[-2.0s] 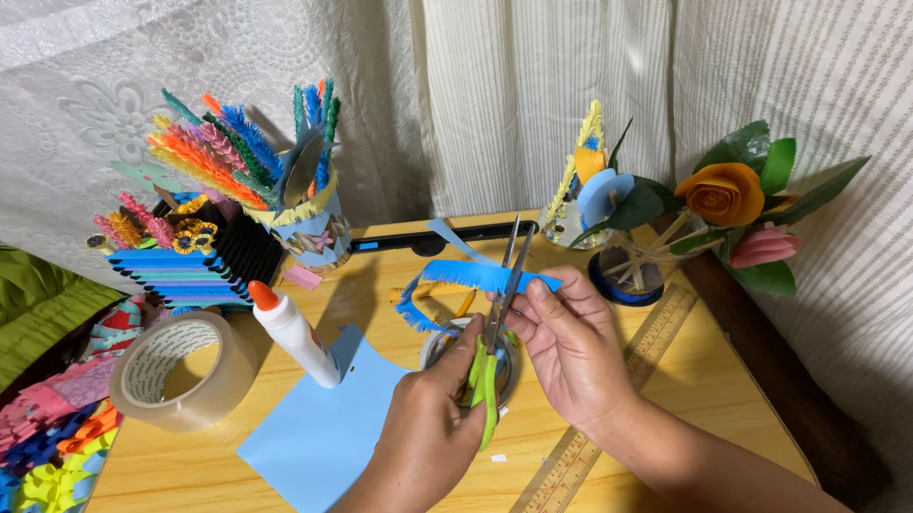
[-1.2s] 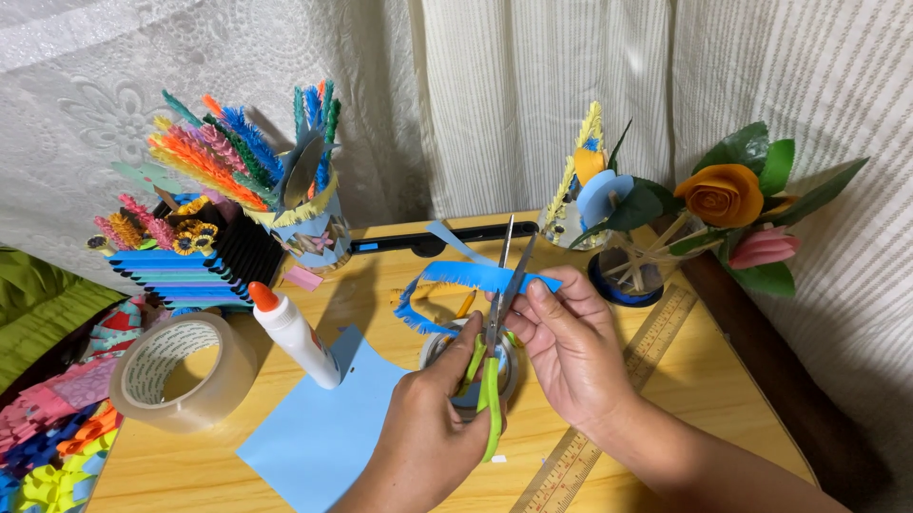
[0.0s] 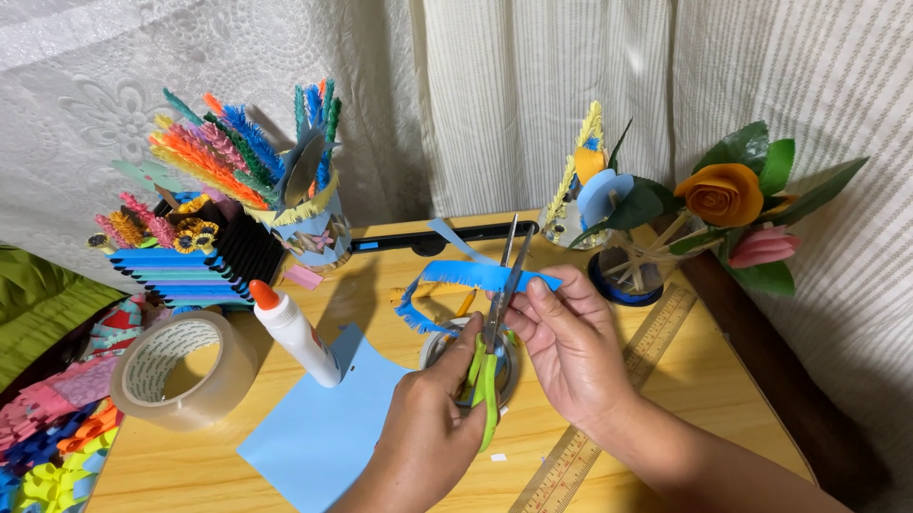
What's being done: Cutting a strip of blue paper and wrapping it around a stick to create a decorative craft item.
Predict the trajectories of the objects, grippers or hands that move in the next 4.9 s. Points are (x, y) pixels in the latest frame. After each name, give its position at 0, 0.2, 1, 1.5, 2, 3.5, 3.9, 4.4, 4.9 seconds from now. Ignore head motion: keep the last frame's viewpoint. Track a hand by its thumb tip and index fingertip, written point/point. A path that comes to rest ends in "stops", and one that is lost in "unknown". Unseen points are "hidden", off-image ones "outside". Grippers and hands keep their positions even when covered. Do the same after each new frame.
fringed blue paper strip: (449, 271) (450, 270) (460, 251) (448, 267) (445, 269) stops

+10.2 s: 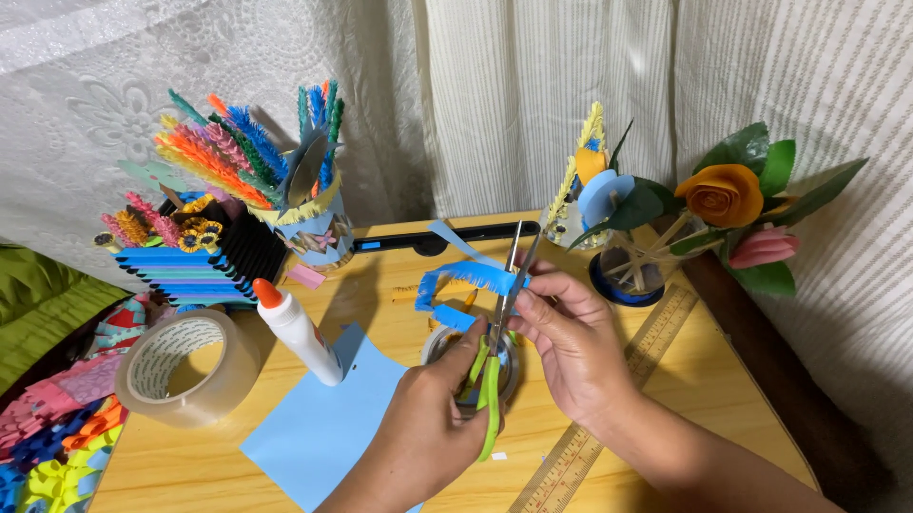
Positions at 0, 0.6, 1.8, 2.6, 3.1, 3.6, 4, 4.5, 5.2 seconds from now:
green-handled scissors: (495, 338) (495, 339) (491, 337) (497, 352) (497, 372) (492, 367) stops
fringed blue paper strip: (449, 271) (449, 267) (449, 265) (462, 273) (469, 277) (468, 271) stops
left hand: (494, 402)/(488, 318) (483, 402)/(491, 322) (480, 400)/(477, 314) (471, 412)/(513, 346) (440, 432)/(499, 361) (448, 426)/(482, 346) (448, 427)/(484, 347) (448, 426)/(482, 348) (434, 423)/(483, 349)
right hand: (521, 302)/(531, 291) (523, 299)/(531, 290) (521, 300)/(527, 292) (561, 262)/(527, 244) (552, 351)/(526, 315) (547, 345)/(523, 310) (545, 346)/(519, 311) (549, 342)/(519, 312) (540, 345)/(517, 311)

